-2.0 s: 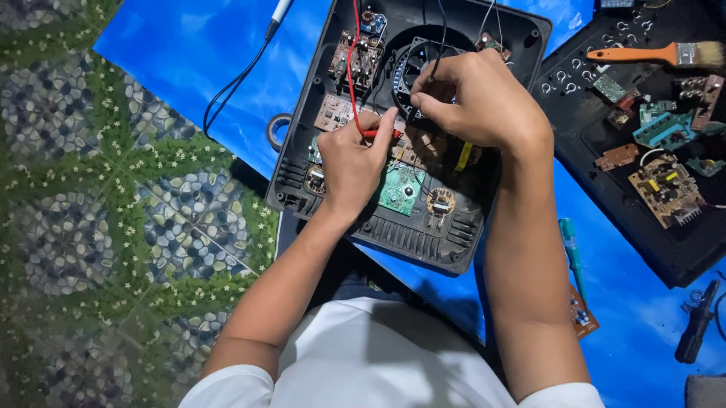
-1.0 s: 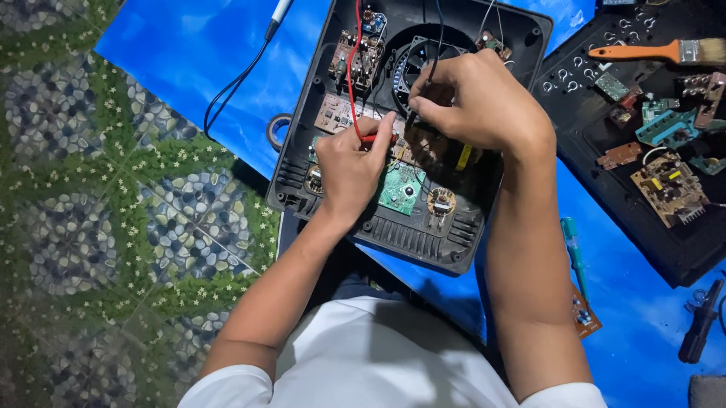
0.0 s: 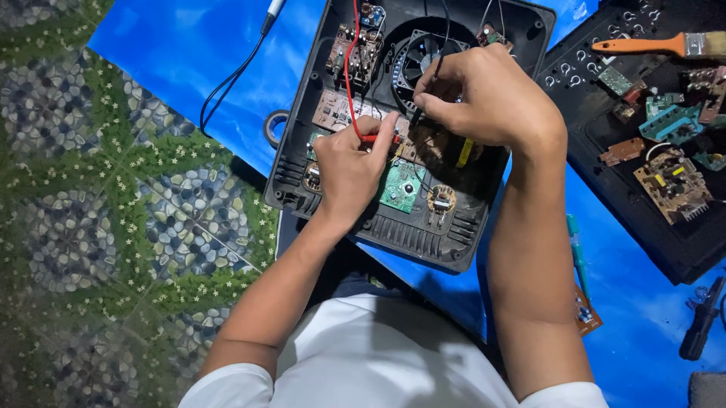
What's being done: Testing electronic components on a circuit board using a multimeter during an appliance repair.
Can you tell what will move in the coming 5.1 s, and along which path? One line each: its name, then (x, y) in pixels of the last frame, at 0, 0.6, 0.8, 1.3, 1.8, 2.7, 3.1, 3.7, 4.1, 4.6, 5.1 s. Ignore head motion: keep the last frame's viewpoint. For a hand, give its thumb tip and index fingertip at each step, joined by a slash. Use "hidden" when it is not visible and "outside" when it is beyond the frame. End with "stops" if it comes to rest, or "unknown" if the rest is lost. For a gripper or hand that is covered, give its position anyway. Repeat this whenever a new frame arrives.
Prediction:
black multimeter probe: (423, 102) (419, 105) (420, 105) (428, 102) (427, 108) (424, 110) (426, 108) (426, 106) (429, 108) (432, 109) (449, 104)
left hand: (389, 119)/(388, 131) (393, 120)/(392, 138) (395, 121)/(393, 139) (396, 119)/(395, 133) (397, 118)/(395, 130) (403, 121)/(402, 134) (403, 125)/(401, 136) (400, 125)/(402, 134) (400, 124)/(400, 134) (400, 125)/(399, 135) (398, 127)/(397, 143)
right hand: (427, 100)/(428, 95) (423, 104)/(425, 97) (424, 105)/(425, 99) (431, 99)/(433, 94) (430, 108)/(432, 102) (431, 110)/(428, 101) (432, 107)/(427, 98) (434, 106)/(427, 97) (435, 109)/(426, 96) (440, 111)/(431, 97) (457, 107)/(449, 95)

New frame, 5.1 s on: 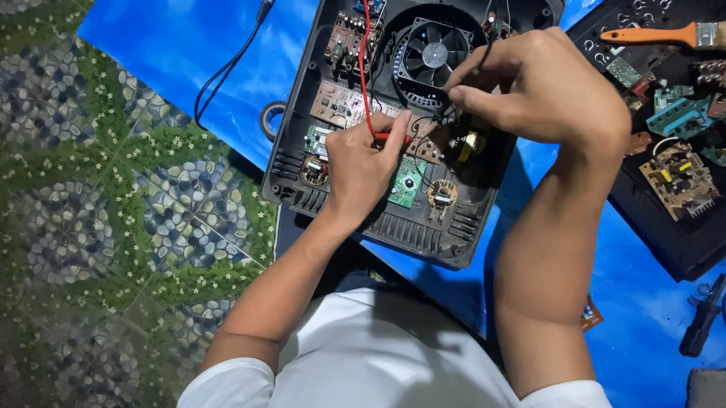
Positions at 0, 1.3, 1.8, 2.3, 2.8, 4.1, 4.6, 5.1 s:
red multimeter probe: (391, 137) (391, 139) (391, 139) (393, 141) (395, 141) (382, 144) stops
black multimeter probe: (457, 94) (443, 115) (444, 115) (458, 106) (446, 117) (449, 112) (474, 77) (431, 108)
left hand: (403, 119)/(402, 135) (405, 119)/(405, 128) (404, 119)/(404, 133) (406, 122)/(405, 136) (407, 122)/(408, 130) (397, 124)/(396, 139) (391, 126)/(389, 140) (389, 123)/(388, 138)
right hand: (466, 97)/(458, 84) (455, 122)/(441, 107) (454, 123)/(441, 107) (472, 113)/(464, 99) (458, 121)/(448, 108) (461, 113)/(470, 111) (480, 81)/(475, 65) (438, 112)/(434, 98)

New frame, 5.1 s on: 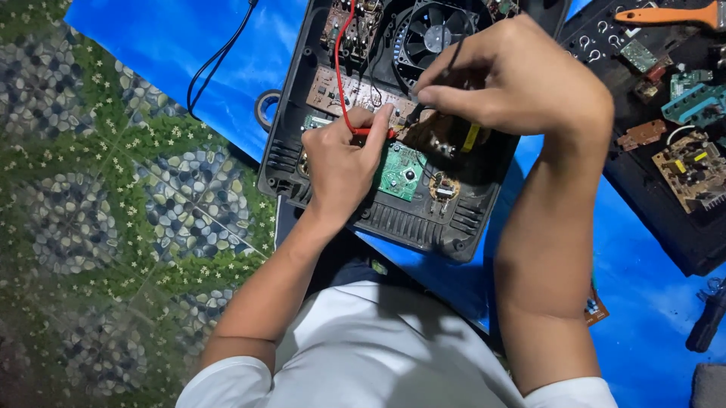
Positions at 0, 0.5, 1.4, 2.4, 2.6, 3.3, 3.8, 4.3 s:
black multimeter probe: (429, 93) (412, 104) (412, 109) (418, 105) stops
right hand: (436, 96)/(432, 81) (420, 110)/(413, 97) (426, 113)/(412, 100) (433, 109)/(419, 98) (428, 108)/(416, 97) (436, 108)/(422, 97) stops

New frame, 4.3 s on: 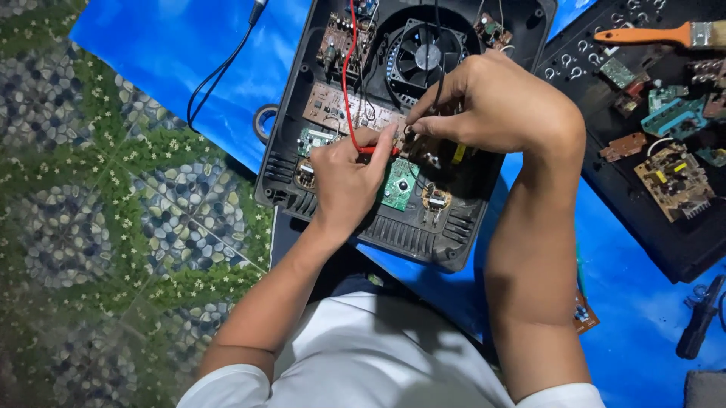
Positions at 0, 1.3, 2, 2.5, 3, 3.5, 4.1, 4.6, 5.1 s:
red multimeter probe: (378, 151) (383, 151) (385, 152) (389, 152) (390, 154) stops
black multimeter probe: (421, 120) (428, 119) (439, 115) stops
left hand: (388, 130)/(391, 138) (401, 130)/(395, 152) (405, 132)/(398, 154) (408, 132)/(402, 154) (409, 134)/(402, 155) (415, 132)/(410, 152) stops
right hand: (432, 125)/(420, 115) (432, 124)/(418, 121) (446, 115)/(431, 110) (441, 122)/(430, 118) stops

